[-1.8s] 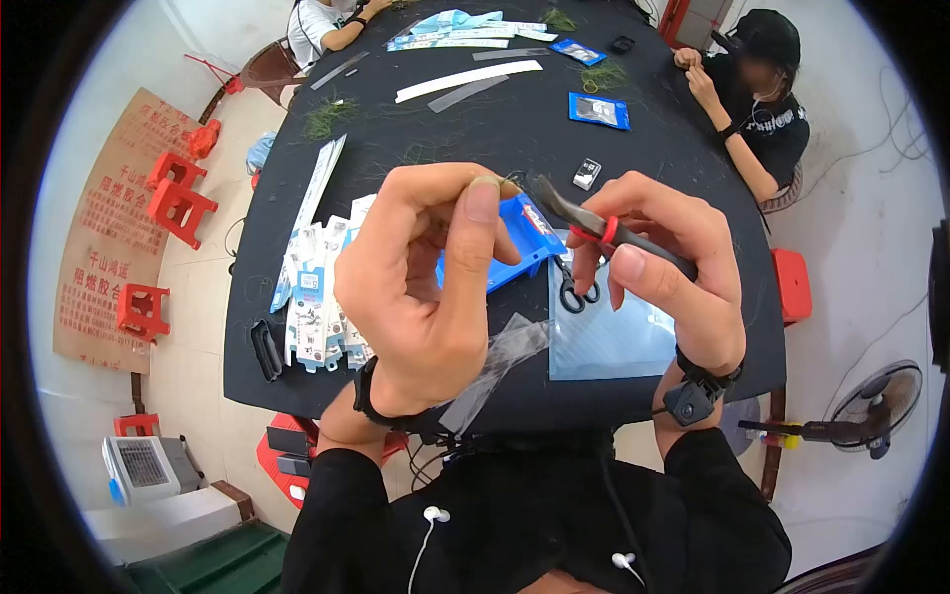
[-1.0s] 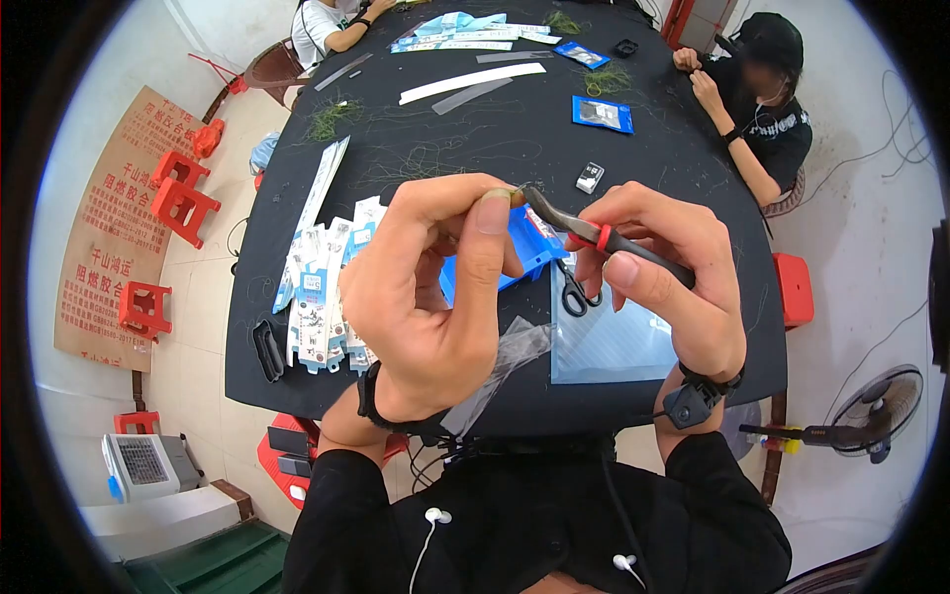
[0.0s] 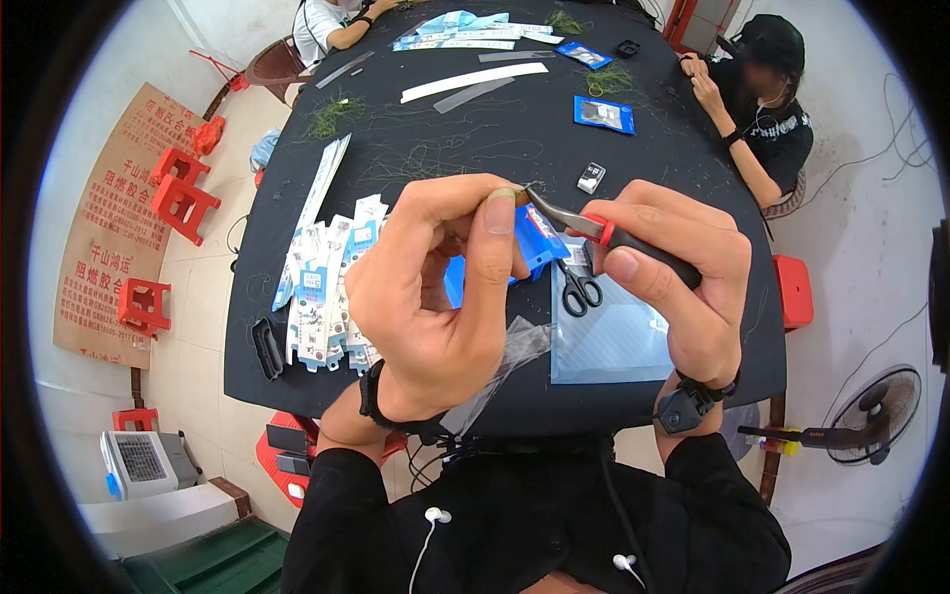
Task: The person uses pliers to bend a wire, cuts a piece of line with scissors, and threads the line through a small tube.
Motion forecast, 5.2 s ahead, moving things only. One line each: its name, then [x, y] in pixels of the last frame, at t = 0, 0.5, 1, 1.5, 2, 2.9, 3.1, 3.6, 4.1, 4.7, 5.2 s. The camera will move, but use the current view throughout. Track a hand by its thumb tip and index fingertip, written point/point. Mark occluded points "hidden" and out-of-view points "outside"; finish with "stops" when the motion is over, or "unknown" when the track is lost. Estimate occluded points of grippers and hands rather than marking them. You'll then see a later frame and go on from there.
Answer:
red and black pliers: [606, 232] [605, 270] [511, 260] [524, 264] [531, 265] [585, 286] [582, 292] [497, 290] [506, 284] [432, 272] [440, 284]
green line with wire hook: [524, 189] [518, 194] [487, 193] [490, 209] [495, 207] [499, 196] [501, 193] [491, 191] [492, 185] [481, 199] [471, 203]
left hand: [497, 209]/[503, 194] [490, 210]/[495, 197] [465, 221]/[476, 205] [464, 240]/[481, 219] [468, 241]/[483, 217] [473, 225]/[480, 210] [469, 221]/[450, 197] [467, 211]/[481, 204] [469, 206]/[479, 179] [459, 219]/[469, 214] [448, 225]/[459, 211]
right hand: [608, 267]/[588, 215] [605, 283]/[582, 226] [588, 244]/[516, 291] [576, 251]/[513, 323] [578, 245]/[515, 318] [606, 263]/[571, 222] [576, 262]/[580, 207] [552, 242]/[573, 186] [556, 242]/[572, 174] [550, 237]/[570, 179] [546, 245]/[562, 182]

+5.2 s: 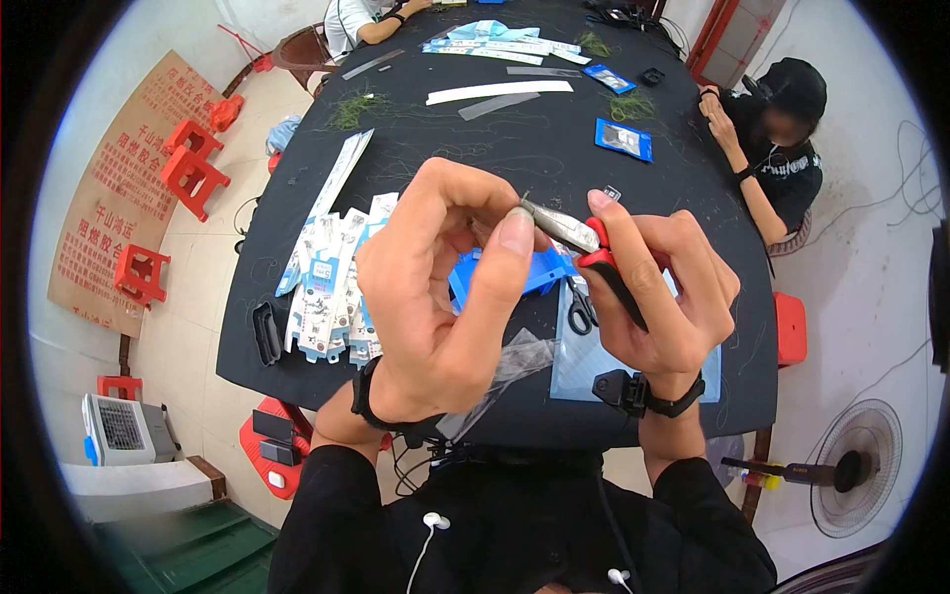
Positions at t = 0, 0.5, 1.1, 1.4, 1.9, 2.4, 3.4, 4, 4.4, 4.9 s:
red and black pliers: [598, 249] [606, 244] [588, 223] [600, 263] [678, 320] [683, 340] stops
small black scissors: [577, 304] [577, 304] [577, 304] [577, 304] [577, 304] [577, 304] [627, 327] [657, 402] [655, 409] [651, 412]
green line with wire hook: [522, 205] [519, 205] [525, 204] [519, 200] [588, 269] [591, 273] [609, 270] [638, 342] [646, 367] [642, 377]
left hand: [508, 221]/[513, 210] [498, 219]/[508, 215] [499, 202]/[513, 207] [495, 211]/[511, 202] [565, 272]/[570, 257] [575, 279]/[577, 265] [592, 278]/[591, 270] [629, 339]/[616, 339] [639, 361]/[636, 366] [635, 374]/[626, 377]
right hand: [581, 255]/[606, 197] [577, 254]/[599, 195] [572, 261]/[580, 199] [586, 273]/[596, 210] [663, 322]/[671, 303] [615, 331]/[621, 318] [630, 352]/[638, 318] [715, 446]/[625, 403] [712, 457]/[622, 418] [709, 455]/[618, 418]

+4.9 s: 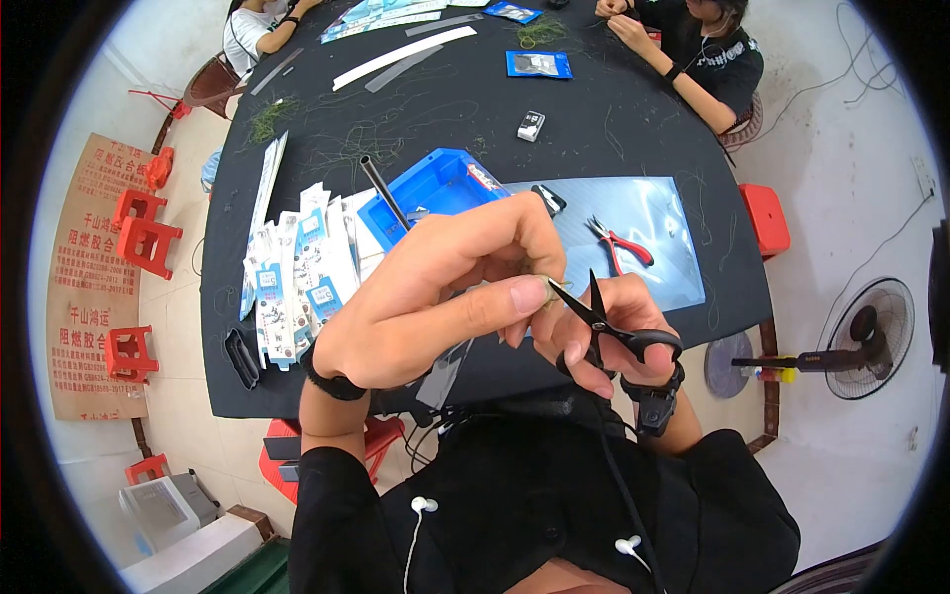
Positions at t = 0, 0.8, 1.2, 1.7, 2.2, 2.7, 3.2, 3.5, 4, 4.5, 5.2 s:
small black scissors: [601, 327] [702, 310] [646, 316] [652, 228] [647, 211] [612, 272] [578, 306] [578, 307] [574, 311] [573, 313] [574, 303]
green line with wire hook: [552, 285] [565, 265] [565, 267] [560, 251] [557, 255] [544, 283] [550, 300] [552, 304] [545, 304] [541, 306] [540, 295]
left hand: [537, 282]/[538, 291] [547, 288]/[538, 277] [543, 286]/[538, 277] [544, 267]/[535, 260] [535, 259]/[529, 253] [534, 262]/[523, 277] [539, 288]/[524, 301] [542, 296]/[531, 306] [537, 303]/[532, 303] [527, 309]/[526, 303] [527, 297]/[520, 302]
right hand: [681, 364]/[563, 342] [588, 300]/[665, 268] [568, 279]/[616, 261] [568, 257]/[611, 211] [570, 254]/[603, 205] [572, 330]/[579, 266] [572, 332]/[563, 287] [570, 325]/[557, 284] [573, 326]/[552, 286] [570, 331]/[550, 294] [561, 320]/[558, 284]

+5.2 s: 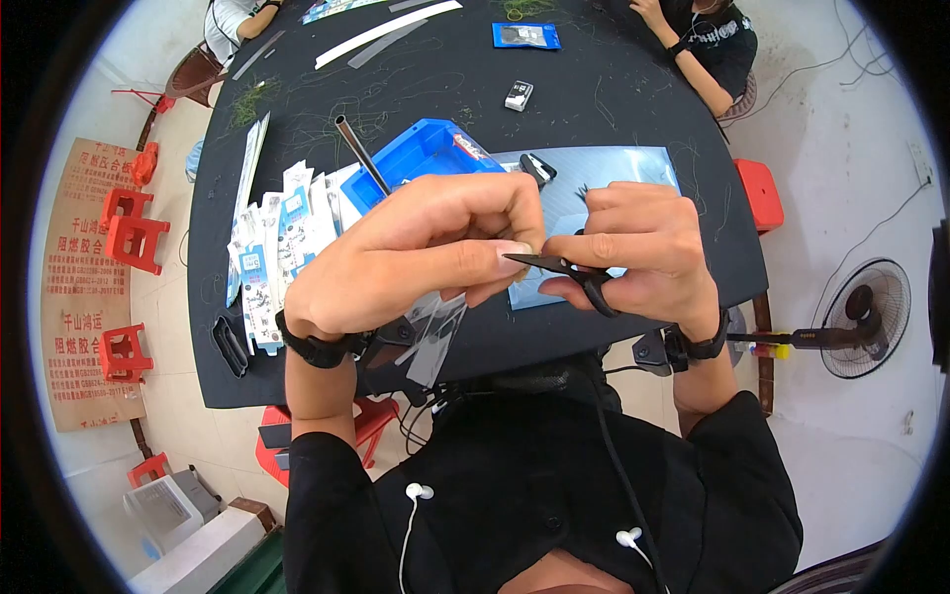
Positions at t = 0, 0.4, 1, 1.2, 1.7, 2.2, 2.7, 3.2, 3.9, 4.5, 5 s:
small black scissors: [568, 269] [616, 225] [632, 202] [617, 221] [584, 325] [655, 273] [672, 182] [668, 171] [683, 199] [669, 224] [671, 229]
green line with wire hook: [533, 255] [522, 247] [479, 184] [461, 175] [491, 182] [526, 206] [575, 205] [580, 195] [567, 194] [571, 201] [571, 207]
left hand: [519, 257]/[511, 264] [520, 234]/[500, 249] [448, 152]/[468, 144] [401, 138]/[423, 130] [363, 132]/[435, 128] [379, 129]/[453, 137] [500, 170]/[513, 144] [549, 203]/[560, 170] [528, 202]/[545, 182] [541, 213]/[553, 194] [551, 204]/[557, 182]
right hand: [556, 287]/[551, 248] [566, 261]/[567, 221] [548, 232]/[569, 184] [521, 242]/[554, 193] [511, 255]/[567, 236] [540, 225]/[596, 206] [576, 223]/[606, 169] [592, 216]/[612, 170] [580, 216]/[620, 171] [576, 217]/[625, 183] [577, 226]/[622, 190]

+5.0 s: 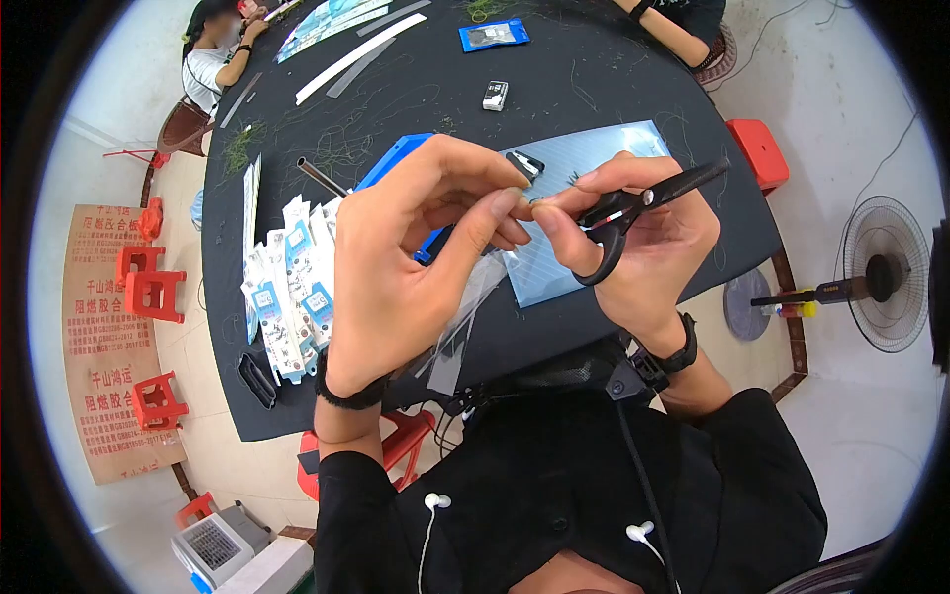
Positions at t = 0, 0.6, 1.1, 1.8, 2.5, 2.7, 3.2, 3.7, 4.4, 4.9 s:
small black scissors: [640, 203] [636, 166] [642, 168] [642, 174] [546, 264] [544, 265] [535, 245] stops
green line with wire hook: [530, 200] [540, 213] [536, 217] [529, 212] [504, 192] [505, 194] [517, 199] [519, 196] stops
left hand: [507, 202]/[510, 179] [520, 222]/[531, 198] [518, 209]/[518, 197] [512, 201]/[519, 192] [484, 173]/[489, 174] [484, 176]/[487, 173] [498, 188]/[506, 180] [505, 192]/[510, 186] unknown
right hand: [542, 218]/[580, 173] [549, 228]/[572, 173] [553, 228]/[575, 174] [553, 224]/[577, 178] [511, 310]/[532, 256] [508, 321]/[529, 263] [501, 320]/[517, 267] [501, 316]/[520, 270] [501, 310]/[524, 266] [503, 307]/[526, 263]

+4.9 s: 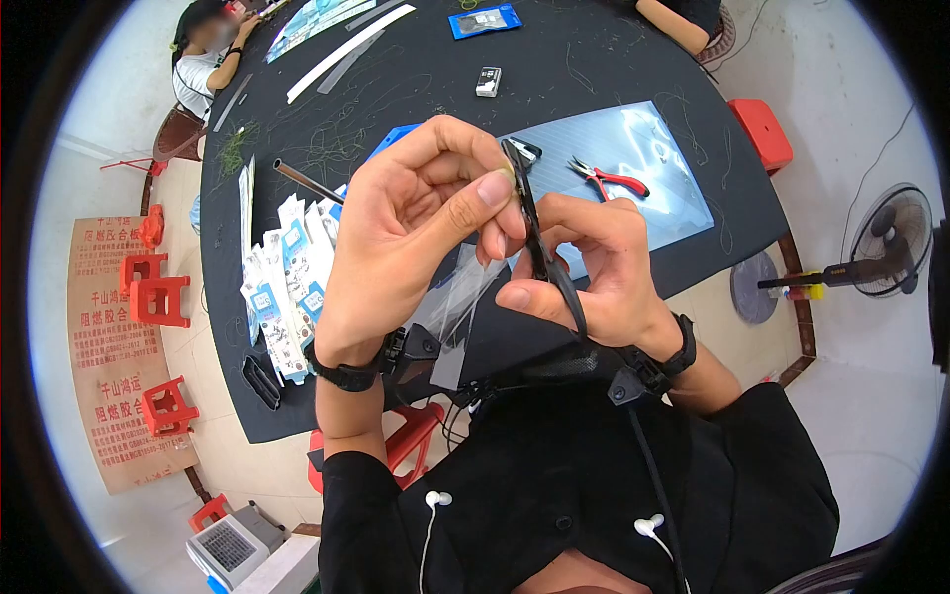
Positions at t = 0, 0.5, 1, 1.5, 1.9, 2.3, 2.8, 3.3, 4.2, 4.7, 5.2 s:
small black scissors: [534, 235] [534, 232] [535, 236] [538, 238] [538, 242] [563, 226] [548, 243] [540, 230] [527, 217] stops
green line with wire hook: [514, 186] [513, 187] [513, 188] [511, 188] [506, 186] [496, 183] [427, 172] [368, 207] [235, 218] [258, 195] [257, 119]
right hand: [496, 304]/[520, 255] [495, 304]/[517, 254] [493, 303]/[516, 254] [492, 296]/[522, 252] [492, 306]/[528, 257] [500, 283]/[536, 243] [540, 271]/[570, 247] [547, 252]/[564, 245] [413, 498]/[351, 554] [408, 285]/[204, 102] [412, 37]/outside

